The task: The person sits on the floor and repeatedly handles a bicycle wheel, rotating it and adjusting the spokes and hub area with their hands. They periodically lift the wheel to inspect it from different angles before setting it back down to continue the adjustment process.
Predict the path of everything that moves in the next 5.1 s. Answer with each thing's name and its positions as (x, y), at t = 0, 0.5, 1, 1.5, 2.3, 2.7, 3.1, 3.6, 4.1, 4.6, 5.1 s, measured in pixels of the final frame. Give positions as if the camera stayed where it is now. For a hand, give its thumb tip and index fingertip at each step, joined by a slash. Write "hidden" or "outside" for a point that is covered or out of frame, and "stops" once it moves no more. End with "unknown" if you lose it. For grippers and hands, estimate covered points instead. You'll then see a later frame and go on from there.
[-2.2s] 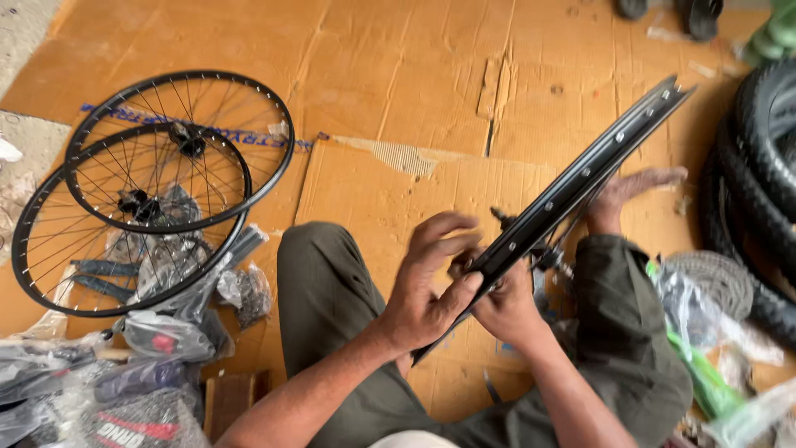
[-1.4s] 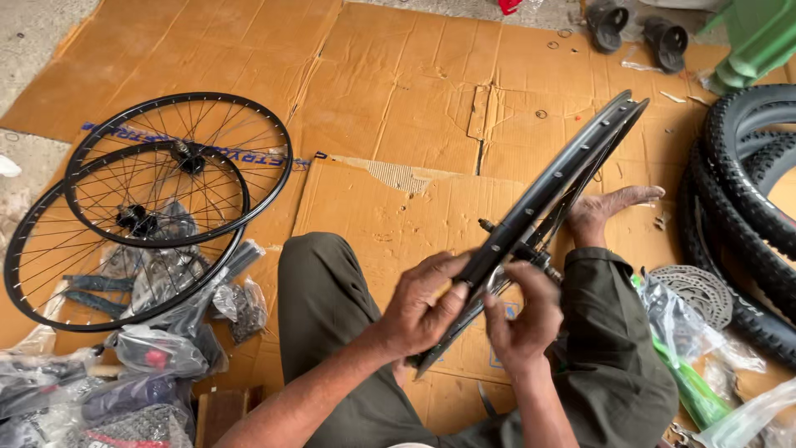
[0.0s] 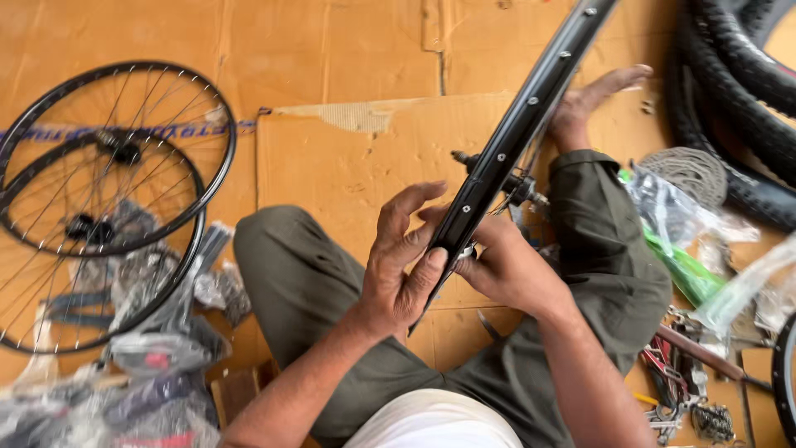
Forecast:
black spoked bicycle wheel: (507, 168) (510, 171) (492, 185) (495, 179) (487, 171) (485, 168) (502, 172) (521, 181) (524, 171) (501, 188) (491, 180)
small metal spoke wrench: (466, 253) (489, 194) hidden hidden hidden hidden hidden hidden hidden hidden hidden
left hand: (448, 254)/(458, 215) (438, 250)/(449, 219) (443, 256)/(444, 208) (446, 248)/(438, 216) (439, 249)/(453, 217) (444, 246)/(446, 214) (451, 252)/(435, 228) (453, 258)/(465, 213) (440, 263)/(450, 236) (448, 261)/(455, 218) (460, 256)/(465, 214)
right hand: (455, 260)/(451, 238) (477, 214)/(475, 197) (468, 229)/(459, 213) (457, 241)/(468, 212) (449, 237)/(448, 215) (456, 219)/(471, 212) (465, 240)/(446, 209) (452, 259)/(448, 236) (460, 223)/(458, 191) (479, 253)/(485, 223) (469, 224)/(492, 236)

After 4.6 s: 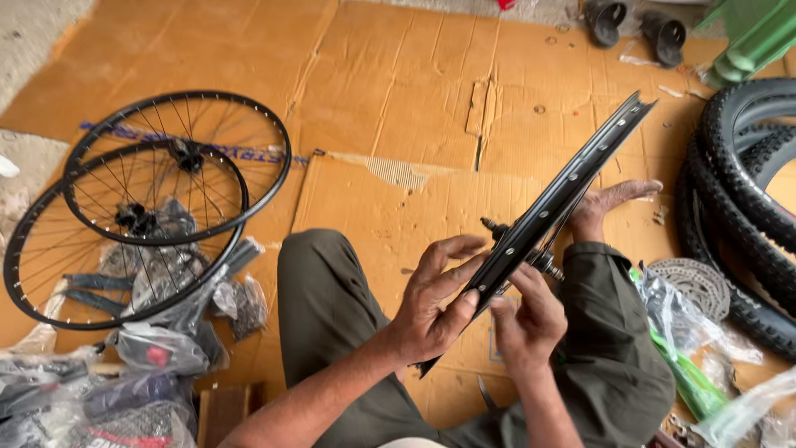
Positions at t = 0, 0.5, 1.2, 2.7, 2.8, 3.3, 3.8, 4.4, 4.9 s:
black spoked bicycle wheel: (531, 241) (524, 232) (520, 226) (579, 242) (566, 245) (549, 248) (534, 233) (539, 242) (525, 229)
small metal spoke wrench: hidden hidden hidden (529, 258) (522, 277) hidden hidden hidden hidden
left hand: (475, 293)/(489, 256) (486, 291)/(499, 255) (470, 283)/(479, 250) (471, 282)/(478, 261) (471, 277)/(478, 251) (478, 289)/(490, 253) (485, 284)/(473, 265) (449, 288)/(457, 277) (469, 284)/(485, 248)
right hand: (499, 296)/(509, 271) (496, 268)/(514, 283) (491, 298)/(485, 276) (509, 270)/(546, 247) (502, 282)/(542, 257) (480, 284)/(497, 272) (490, 295)/(477, 263) (478, 273)/(476, 253) (499, 275)/(491, 266)

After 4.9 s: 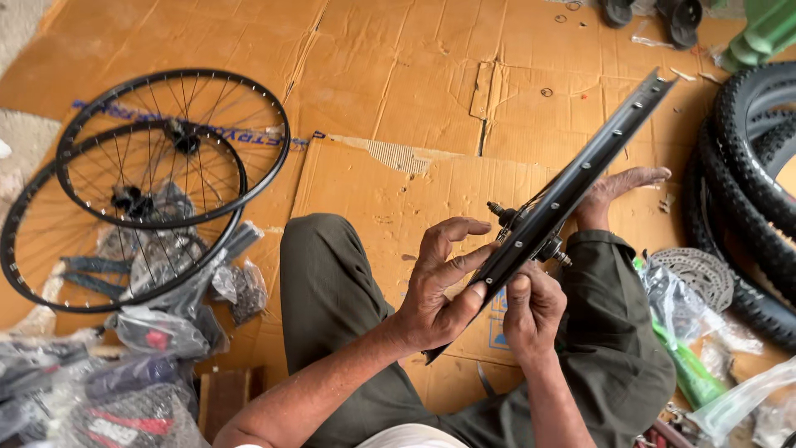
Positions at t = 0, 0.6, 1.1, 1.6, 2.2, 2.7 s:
black spoked bicycle wheel: (539, 228) (543, 235) (563, 229) (571, 235) (584, 226) (546, 247)
small metal spoke wrench: hidden (504, 303) (493, 289) (484, 295) (513, 256) hidden
left hand: (480, 285)/(497, 248) (490, 288)/(486, 260) (481, 277)/(492, 251) (484, 286)/(488, 263) (475, 277)/(475, 256) (477, 282)/(491, 244)
right hand: (510, 274)/(501, 264) (490, 302)/(502, 286) (478, 277)/(481, 263) (475, 294)/(476, 282) (500, 262)/(503, 250) (502, 266)/(491, 253)

